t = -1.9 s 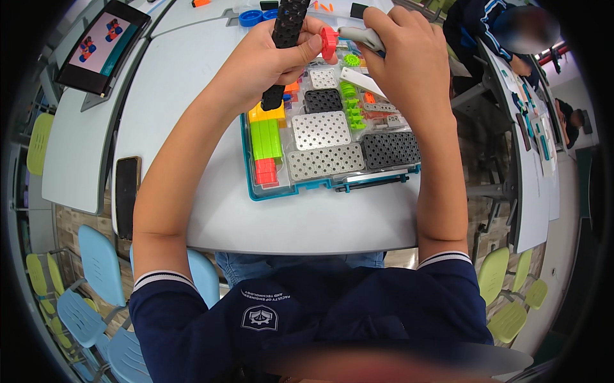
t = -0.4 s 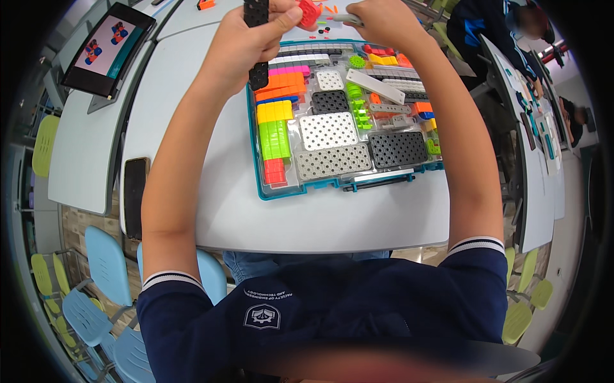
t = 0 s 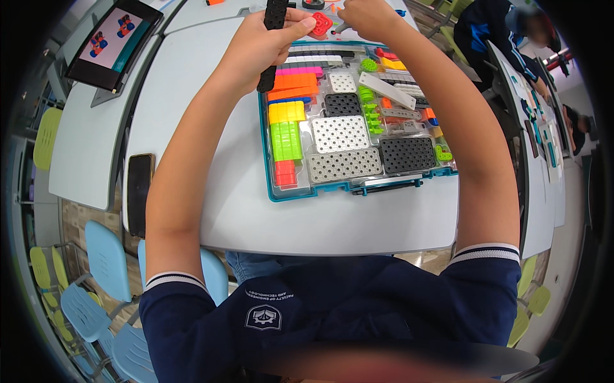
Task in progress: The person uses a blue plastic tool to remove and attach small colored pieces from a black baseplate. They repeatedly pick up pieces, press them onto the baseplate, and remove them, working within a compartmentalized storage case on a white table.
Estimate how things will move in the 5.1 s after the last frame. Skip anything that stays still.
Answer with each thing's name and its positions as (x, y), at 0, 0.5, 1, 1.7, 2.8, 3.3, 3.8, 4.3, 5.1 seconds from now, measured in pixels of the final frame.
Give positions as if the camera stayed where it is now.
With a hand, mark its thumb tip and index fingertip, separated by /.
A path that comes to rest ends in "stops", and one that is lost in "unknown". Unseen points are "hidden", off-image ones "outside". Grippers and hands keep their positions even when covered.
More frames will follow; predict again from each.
black perforated beam: (272, 40) (268, 42) (269, 44) (269, 41) (243, 38) (251, 38) (253, 38) (252, 38) (257, 37)
small red connector block: (319, 25) (311, 22) (312, 25) (310, 26) (271, 12) (280, 9) (282, 11) (281, 10) (294, 14)
blue and gray plastic tool: (342, 27) (361, 19) (382, 11) (402, 21) (395, 16) (387, 13) (381, 14) (387, 11) (346, 9)
left hand: (311, 23)/(309, 24) (308, 20)/(310, 31) (308, 23)/(305, 28) (306, 24)/(304, 28) (264, 9)/(273, 13) (271, 11)/(281, 13) (275, 11)/(287, 15) (275, 11)/(286, 15) (288, 17)/(292, 21)
right hand: (350, 22)/(350, 18) (353, 25)/(336, 16) (354, 25)/(337, 16) (384, 30)/(398, 21) (392, 26)/(394, 18) (388, 24)/(391, 17) (390, 24)/(387, 19) (387, 18)/(388, 15) (335, 28)/(337, 18)

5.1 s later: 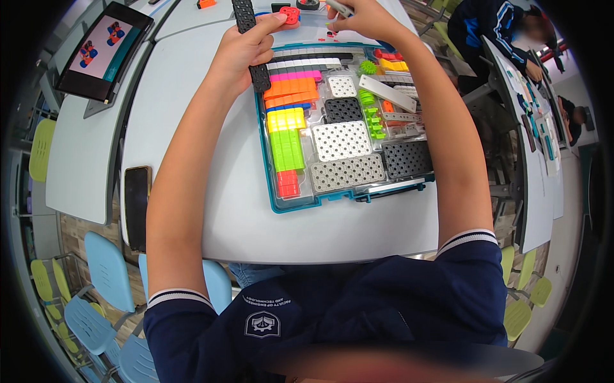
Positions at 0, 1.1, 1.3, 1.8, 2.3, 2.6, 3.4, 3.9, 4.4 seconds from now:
black perforated beam: (251, 41) (228, 48) (217, 54) (215, 53) (195, 56) (197, 55) (196, 54) (195, 50) (279, 28)
small red connector block: (289, 16) (402, 43) (388, 53) (395, 83) (402, 119) (403, 129) (464, 173) (429, 164) (428, 134)
blue and gray plastic tool: (342, 9) (424, 36) (404, 45) (414, 79) (426, 113) (429, 123) (491, 182) (447, 170) (447, 147)
teal compartment storage case: (358, 122) (358, 122) (354, 123) (351, 146) (336, 178) (332, 187) (332, 186) (336, 185) (336, 181)
left hand: (283, 19)/(287, 23) (225, 19)/(250, 10) (213, 28)/(233, 19) (210, 30)/(231, 22) (183, 35)/(198, 22) (185, 34)/(202, 21) (182, 33)/(204, 21) (190, 25)/(205, 18) (284, 31)/(286, 33)
right hand: (331, 29)/(333, 18) (405, 41)/(408, 38) (392, 51)/(396, 44) (402, 83)/(398, 69) (411, 115)/(405, 106) (411, 125)/(412, 120) (468, 171)/(468, 168) (435, 164)/(433, 150) (434, 133)/(432, 131)

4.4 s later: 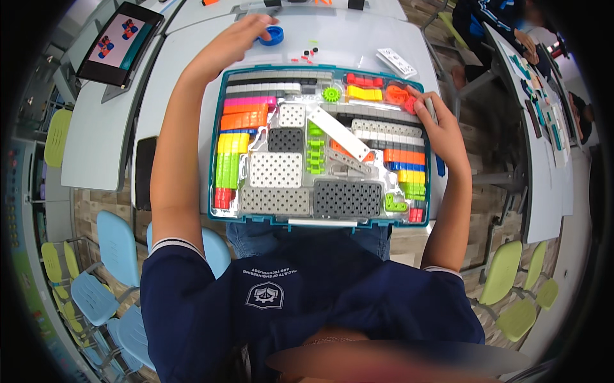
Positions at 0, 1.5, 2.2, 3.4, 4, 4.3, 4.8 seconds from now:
black perforated beam: (263, 17) (379, 123) (381, 126) (376, 123) (370, 119) stops
small red connector block: (412, 104) (446, 102) (441, 103) (437, 107) (434, 107) (434, 108) (445, 122)
blue and gray plastic tool: (433, 117) (458, 121) (454, 120) (451, 121) (448, 121) (449, 122) (463, 139)
left hand: (267, 19)/(274, 21) (368, 121)/(370, 111) (371, 122)/(373, 112) (342, 113)/(349, 105) (351, 97)/(352, 88) (320, 100)/(322, 94) (252, 242)/(223, 145)
right hand: (417, 102)/(417, 102) (450, 106)/(455, 98) (445, 107)/(449, 101) (442, 109)/(446, 107) (438, 110)/(442, 109) (438, 110)/(442, 110) (447, 124)/(450, 126)

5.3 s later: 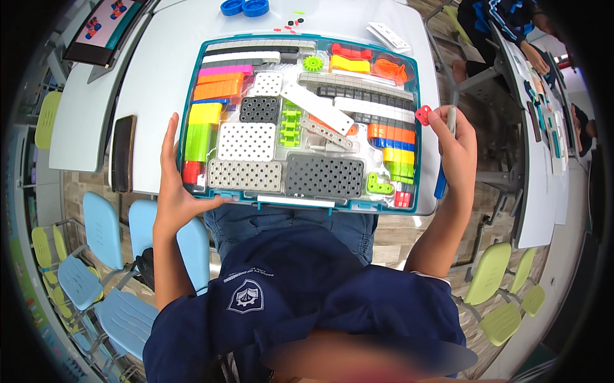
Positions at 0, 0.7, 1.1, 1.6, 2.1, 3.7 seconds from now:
small red connector block: (424, 115) (410, 78) (425, 116) (416, 131) (415, 136) hidden
blue and gray plastic tool: (449, 129) (439, 83) (459, 128) (445, 150) (441, 150) (355, 79)
teal compartment storage case: (305, 123) (313, 87) (314, 85) (314, 82) hidden (304, 90)
left hand: (233, 200)/(172, 118) (243, 158)/(192, 87) (244, 155)/(195, 86) (243, 152)/(197, 87) unknown
right hand: (431, 114)/(433, 123) (418, 77)/(420, 81) (434, 119)/(439, 112) (436, 144)/(428, 127) (435, 148)/(429, 136) (342, 84)/(349, 69)

